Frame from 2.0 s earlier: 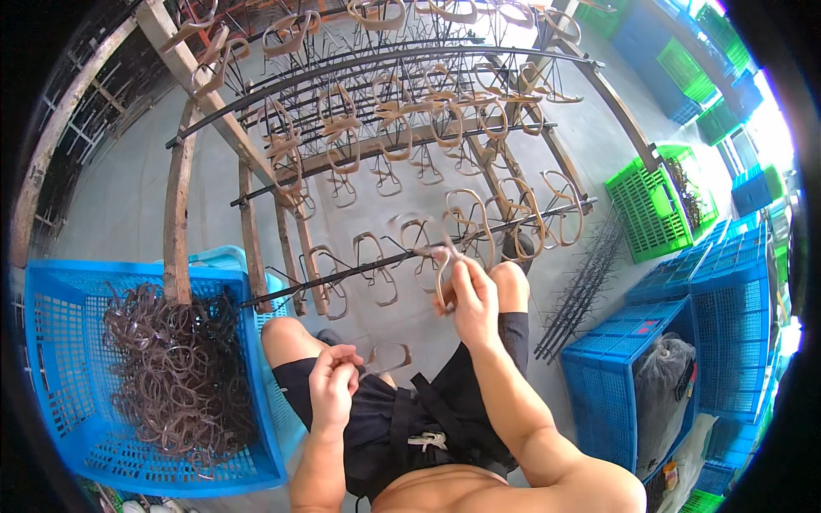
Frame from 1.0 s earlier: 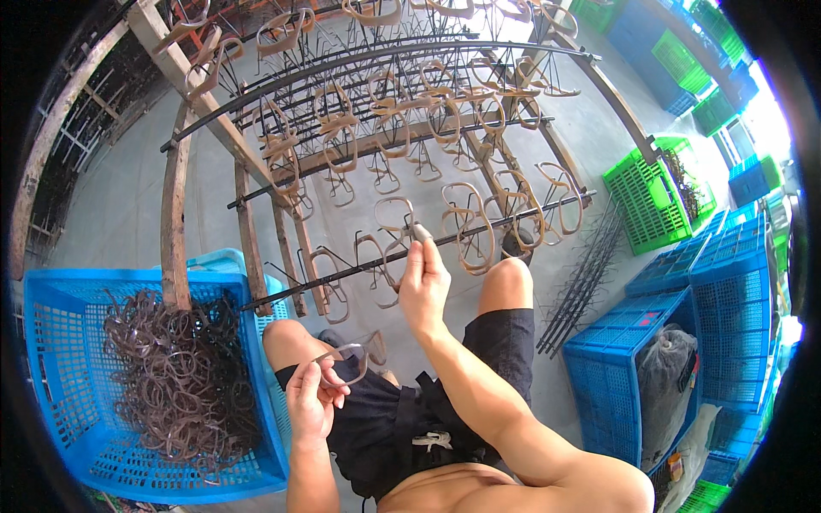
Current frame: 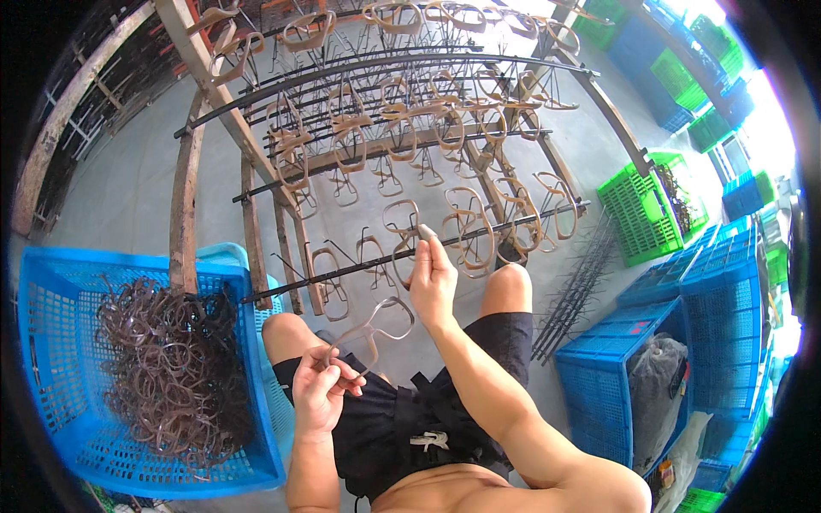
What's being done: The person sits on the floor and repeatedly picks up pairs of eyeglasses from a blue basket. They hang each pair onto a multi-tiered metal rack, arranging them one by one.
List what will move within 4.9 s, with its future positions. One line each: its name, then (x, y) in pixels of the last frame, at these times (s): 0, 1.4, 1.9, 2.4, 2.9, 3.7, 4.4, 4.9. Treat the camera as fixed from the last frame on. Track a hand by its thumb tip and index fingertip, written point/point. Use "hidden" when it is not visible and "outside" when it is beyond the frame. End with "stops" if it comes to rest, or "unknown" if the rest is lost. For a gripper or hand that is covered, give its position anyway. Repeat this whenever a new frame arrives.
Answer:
brown eyeglass frame: (369, 333) (362, 253) (348, 258) (361, 256) stops
brown eyeglass frame: hidden hidden hidden (219, 310) (289, 343) (317, 273) (314, 266) (309, 269)
brown eyeglass frame: hidden hidden hidden hidden hidden (215, 351) (289, 301) (287, 305)
left hand: (331, 367)/(334, 353) (235, 364)/(223, 360) (239, 318)/(232, 310) (227, 325)/(224, 321) (298, 363)/(293, 351) (200, 345)/(208, 341) (288, 292)/(290, 288) (285, 294)/(290, 292)
right hand: (421, 245)/(421, 228) (384, 257)/(379, 245) (357, 263)/(363, 243) (373, 254)/(375, 241) (315, 361)/(312, 333) (325, 293)/(332, 269) (312, 290)/(328, 264) (308, 289)/(318, 263)

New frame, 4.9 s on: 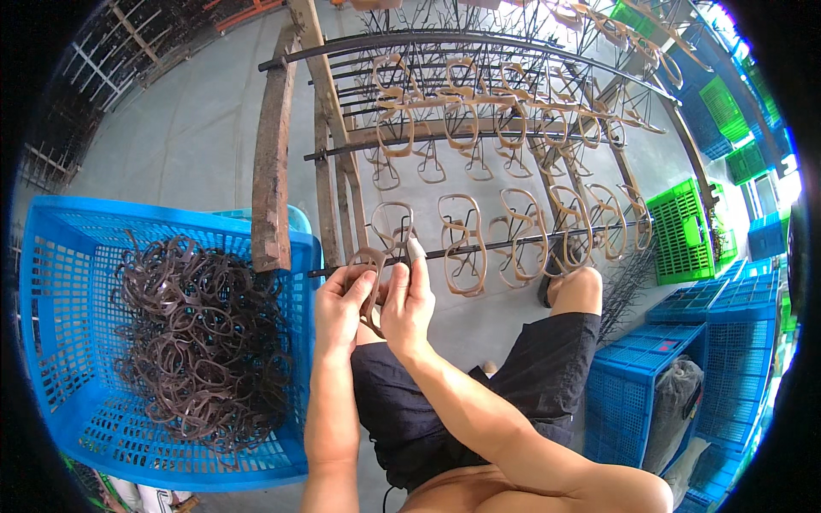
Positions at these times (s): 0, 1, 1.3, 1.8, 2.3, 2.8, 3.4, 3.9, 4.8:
black metal rod with wire hooks: (491, 245) (491, 245) (503, 243) (515, 232) (566, 289) (476, 245) (472, 217) (474, 213) (465, 176)
brown eyeglass frame: (525, 236) (525, 236) (519, 243) (498, 236) (577, 276) (475, 215) hidden hidden hidden
brown eyeglass frame: (462, 244) (462, 244) (450, 252) (425, 248) (510, 282) (428, 207) hidden hidden hidden
brown eyeglass frame: (394, 246) (391, 257) (370, 265) (351, 250) (437, 282) (376, 202) hidden hidden hidden
brown eyeglass frame: (368, 285) (323, 311) hidden hidden hidden hidden hidden hidden (462, 338)
left hand: (367, 272)/(372, 270) (316, 290)/(322, 288) (338, 301)/(326, 269) (341, 281)/(331, 268) (419, 296)/(410, 285) (366, 214)/(356, 229) (349, 213)/(342, 214) (347, 218)/(343, 219) (471, 328)/(459, 334)
right hand: (394, 269)/(408, 242) (517, 370)/(507, 361) (637, 242)/(647, 216) (652, 207)/(654, 216) (692, 273)/(693, 283) (582, 258)/(590, 267) (573, 212)/(577, 217) (563, 201)/(564, 203) (557, 337)/(571, 334)

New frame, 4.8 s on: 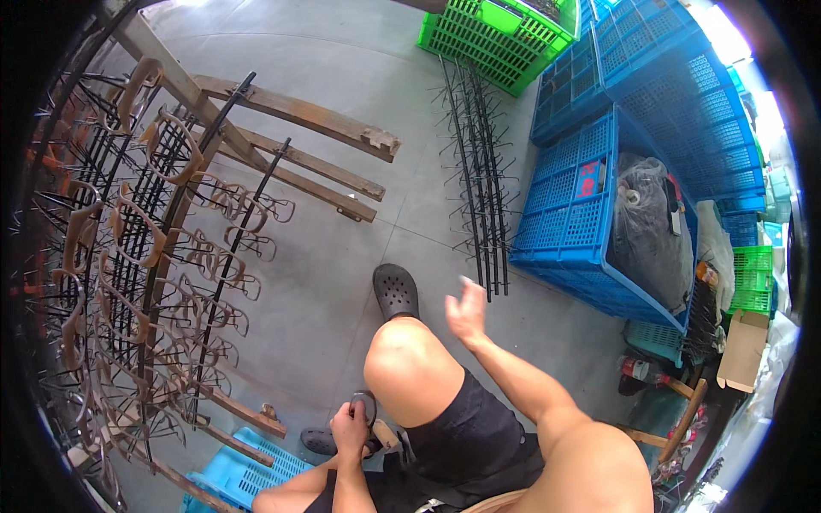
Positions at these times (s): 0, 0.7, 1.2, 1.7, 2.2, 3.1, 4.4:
black metal rod with wire hooks: (466, 180) (453, 173) (460, 162) (493, 160) (590, 274) (256, 330) (285, 282)
brown eyeglass frame: (363, 417) (358, 422) (355, 424) (315, 441) (482, 294) (257, 486) outside
left hand: (360, 403)/(360, 412) (351, 413)/(351, 410) (349, 417)/(347, 413) (292, 418)/(294, 413) (513, 199)/(518, 198) (220, 475)/(230, 474) outside/(304, 510)
right hand: (452, 299)/(464, 280) (462, 261)/(459, 260) (469, 266)/(470, 277) (530, 327)/(529, 326) (635, 417)/(640, 418) (436, 126)/(428, 103) (381, 123)/(365, 109)

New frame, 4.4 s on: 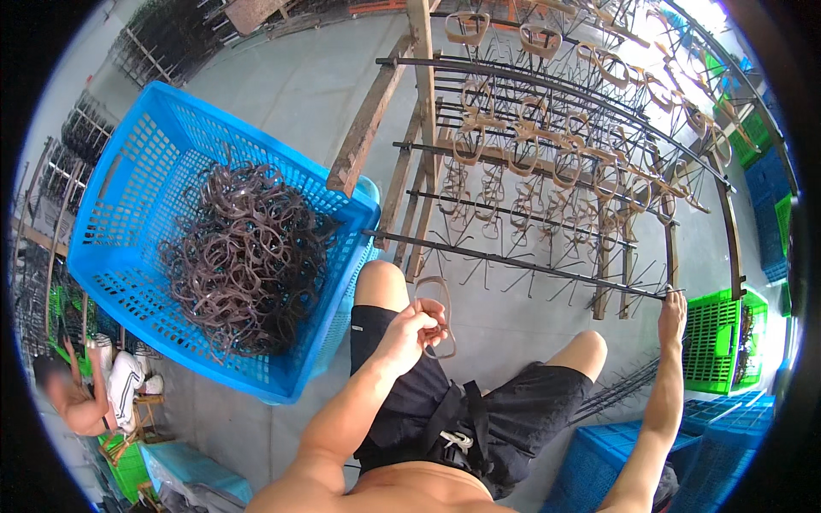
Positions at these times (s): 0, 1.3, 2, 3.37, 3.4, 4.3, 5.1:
brown eyeglass frame: (435, 317) (688, 318) (668, 285) stops
brown eyeglass frame: hidden hidden hidden (409, 326) (421, 322) (651, 284) (644, 274)
brown eyeglass frame: hidden hidden hidden (407, 331) (417, 330) (488, 355) (486, 357)
brown eyeglass frame: hidden hidden hidden (408, 340) (419, 341) (484, 366) (482, 368)
brown eyeglass frame: hidden hidden hidden (404, 349) (417, 351) (476, 367) (476, 371)
left hand: (432, 320)/(440, 310) (285, 314)/(284, 281) (281, 266)/(279, 249) (391, 298)/(396, 280) (411, 304)/(416, 285) (489, 344)/(492, 331) (490, 351)/(495, 337)
right hand: (667, 301)/(671, 289) (690, 333)/(687, 327) (678, 289)/(675, 285) (628, 306)/(640, 296) (596, 309)/(610, 294) (652, 294)/(650, 287) (655, 282)/(649, 278)

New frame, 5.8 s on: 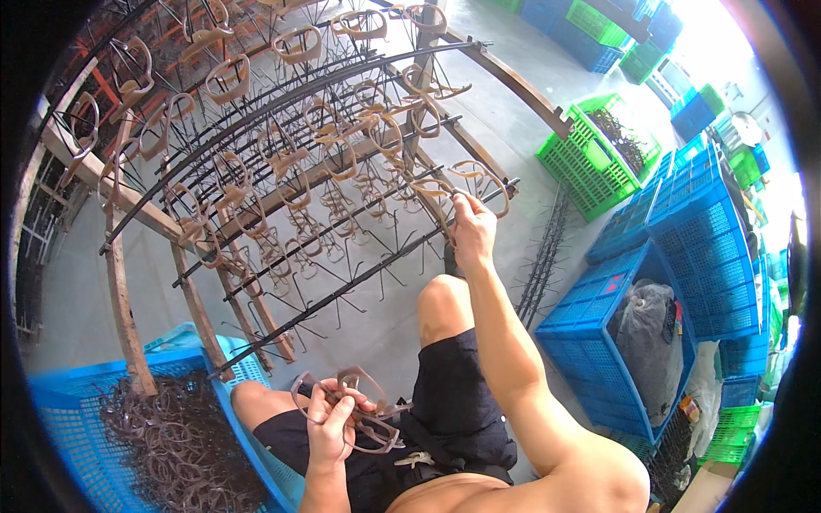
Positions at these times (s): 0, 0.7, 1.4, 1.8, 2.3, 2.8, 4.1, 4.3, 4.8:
brown eyeglass frame: (349, 405) (345, 398) (380, 280) (393, 403) (427, 234) (400, 235) (395, 243) stops
brown eyeglass frame: (355, 414) (354, 409) (364, 418) (379, 422) (333, 406) (345, 410) (342, 353) (322, 340) (360, 258)
brown eyeglass frame: (353, 421) (350, 414) (366, 424) (375, 430) (328, 409) (345, 418) (361, 402) (359, 403) (334, 375)
left hand: (349, 399)/(341, 385) (339, 394)/(329, 382) (357, 391)/(344, 372) (390, 422)/(377, 397) (332, 392)/(312, 375) (343, 401)/(329, 382) (355, 393)/(346, 387) (349, 389)/(342, 381) (346, 401)/(325, 376)
right hand: (458, 198)/(448, 197) (462, 202)/(458, 201) (406, 283)/(394, 282) (392, 390)/(375, 360) (439, 224)/(435, 219) (418, 221)/(408, 220) (362, 356)/(351, 337) (350, 351)/(343, 328) (374, 251)/(368, 252)

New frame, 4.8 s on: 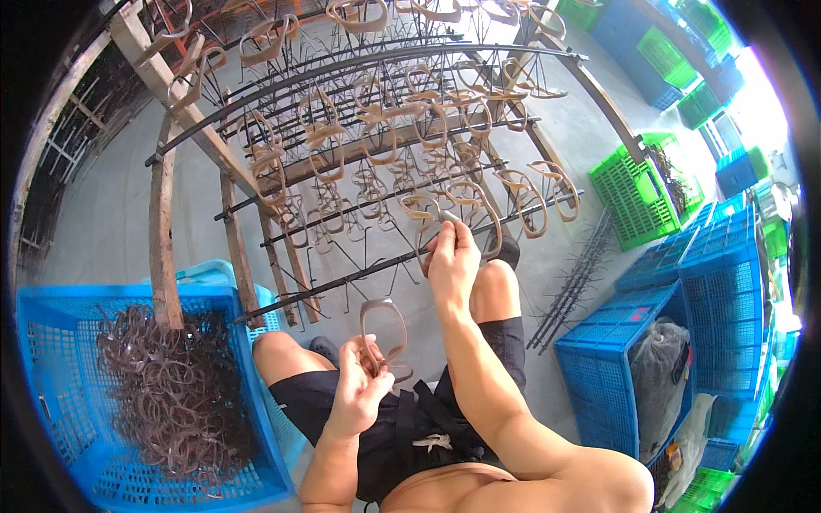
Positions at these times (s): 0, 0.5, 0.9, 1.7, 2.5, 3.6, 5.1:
brown eyeglass frame: (430, 228) (420, 229) (408, 243) (420, 238) stops
brown eyeglass frame: (384, 341) (376, 344) (358, 355) (369, 367) (374, 257) (369, 256) (369, 261)
brown eyeglass frame: hidden hidden hidden hidden hidden (215, 386) (311, 281)
left hand: (390, 370)/(373, 340) (358, 363)/(365, 352) (326, 361)/(350, 361) (358, 361)/(356, 351) (238, 374)/(234, 376) (194, 387)/(223, 386) (291, 296)/(303, 289)
right hand: (446, 223)/(437, 224) (439, 225)/(427, 226) (418, 237)/(419, 225) (387, 353)/(378, 326) (392, 248)/(385, 247) (379, 258)/(379, 243) (318, 275)/(323, 254)

